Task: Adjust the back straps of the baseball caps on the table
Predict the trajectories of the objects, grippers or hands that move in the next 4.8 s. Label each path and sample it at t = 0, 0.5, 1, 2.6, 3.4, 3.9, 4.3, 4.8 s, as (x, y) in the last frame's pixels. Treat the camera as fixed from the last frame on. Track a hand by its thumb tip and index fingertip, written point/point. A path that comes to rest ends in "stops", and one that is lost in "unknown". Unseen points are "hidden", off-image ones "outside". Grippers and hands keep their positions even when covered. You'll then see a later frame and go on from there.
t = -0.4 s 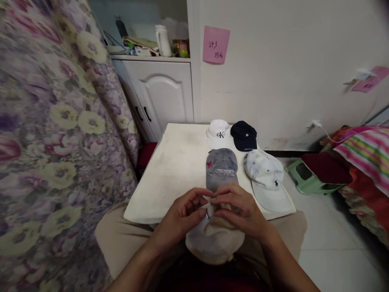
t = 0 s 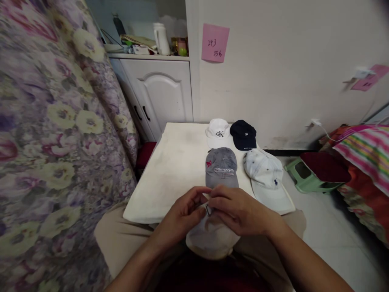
left hand: (211, 208)/(214, 192) (211, 210)/(213, 189) (208, 208)/(209, 188) (205, 197)/(204, 183) (204, 194)/(205, 184) stops
right hand: (218, 214)/(207, 211) (218, 214)/(214, 212) (214, 214)/(214, 209) (209, 204)/(204, 204) unknown

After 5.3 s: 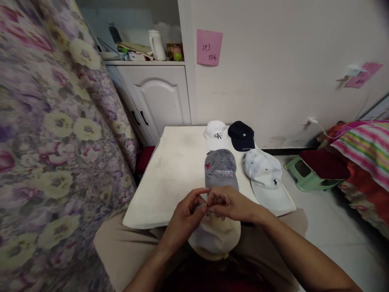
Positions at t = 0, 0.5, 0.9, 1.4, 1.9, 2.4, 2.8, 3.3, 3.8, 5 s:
left hand: (210, 205)/(210, 191) (210, 213)/(209, 207) (211, 209)/(206, 209) (206, 212)/(204, 205) (207, 212)/(207, 206) (206, 211)/(201, 210) (204, 211)/(205, 207) (208, 215)/(209, 214) (204, 217)/(204, 206) (207, 213)/(204, 216)
right hand: (211, 211)/(211, 209) (210, 211)/(213, 206) (210, 204)/(211, 201) (212, 209)/(210, 210) (210, 208)/(213, 214) (209, 208)/(213, 213) (208, 209)/(211, 214) (207, 210)/(210, 216) (209, 208)/(210, 212) (207, 218)/(200, 211)

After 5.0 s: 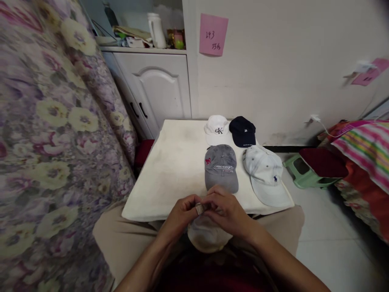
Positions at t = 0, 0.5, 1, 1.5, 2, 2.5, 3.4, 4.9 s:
left hand: (207, 208)/(204, 211) (204, 205)/(205, 209) (207, 209)/(206, 213) (206, 209)/(204, 214) (207, 207)/(204, 212) (206, 208)/(208, 217) (200, 210)/(198, 215) (205, 218)/(204, 208)
right hand: (207, 213)/(200, 206) (209, 210)/(205, 206) (206, 216)/(205, 205) (209, 208)/(210, 211) (212, 205)/(214, 202) (206, 212)/(212, 207) (219, 184)/(214, 191) (203, 212)/(206, 214)

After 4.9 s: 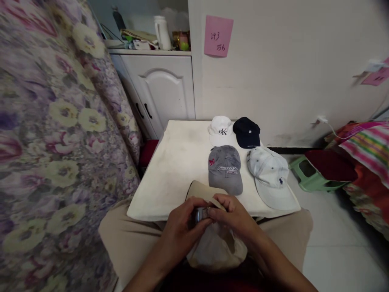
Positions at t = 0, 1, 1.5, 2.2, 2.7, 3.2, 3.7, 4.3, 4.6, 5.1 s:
beige baseball cap: (216, 232) (214, 229) (214, 226) (214, 226) (215, 224) (217, 223) (216, 221) (216, 217) stops
right hand: (208, 212)/(211, 214) (213, 199)/(215, 208) (210, 198)/(213, 205) (211, 200)/(213, 205) (215, 199)/(218, 204) (216, 203)/(219, 206) (215, 209)/(217, 212) (215, 205)/(218, 210) stops

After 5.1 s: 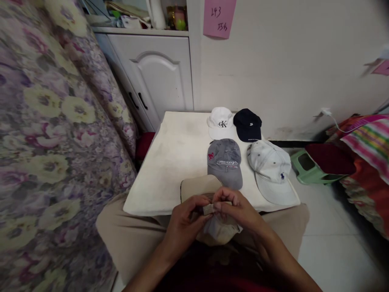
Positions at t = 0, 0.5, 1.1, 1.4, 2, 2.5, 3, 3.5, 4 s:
left hand: (211, 214)/(210, 207) (210, 214)/(210, 207) (212, 213)/(212, 208) (212, 214)/(211, 209) (218, 229)/(213, 203) (211, 215)/(212, 205) (214, 214)/(214, 204) (217, 215)/(217, 204) (218, 214)/(216, 202)
right hand: (213, 205)/(215, 206) (215, 205)/(217, 203) (213, 207)/(218, 206) (215, 208)/(216, 205) (214, 210)/(218, 207) (216, 213)/(218, 209) (219, 214)/(221, 208) (219, 210)/(221, 209) (221, 211)/(222, 207)

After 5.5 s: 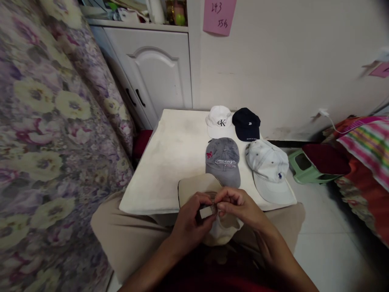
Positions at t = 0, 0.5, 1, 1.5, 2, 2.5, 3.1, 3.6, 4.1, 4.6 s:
left hand: (215, 213)/(214, 208) (217, 216)/(218, 205) (216, 217)/(220, 204) (217, 214)/(220, 202) (211, 208)/(210, 201) (211, 204)/(209, 198) (210, 202)/(209, 197) (208, 197)/(207, 195) (207, 198)/(206, 196) (203, 194)/(202, 193)
right hand: (217, 207)/(217, 203) (214, 214)/(217, 205) (214, 213)/(217, 205) (214, 210)/(217, 205) (217, 197)/(219, 198) (214, 207)/(211, 201) (211, 205)/(211, 204) (209, 202)/(210, 199) (207, 206)/(211, 199) (207, 202)/(206, 199)

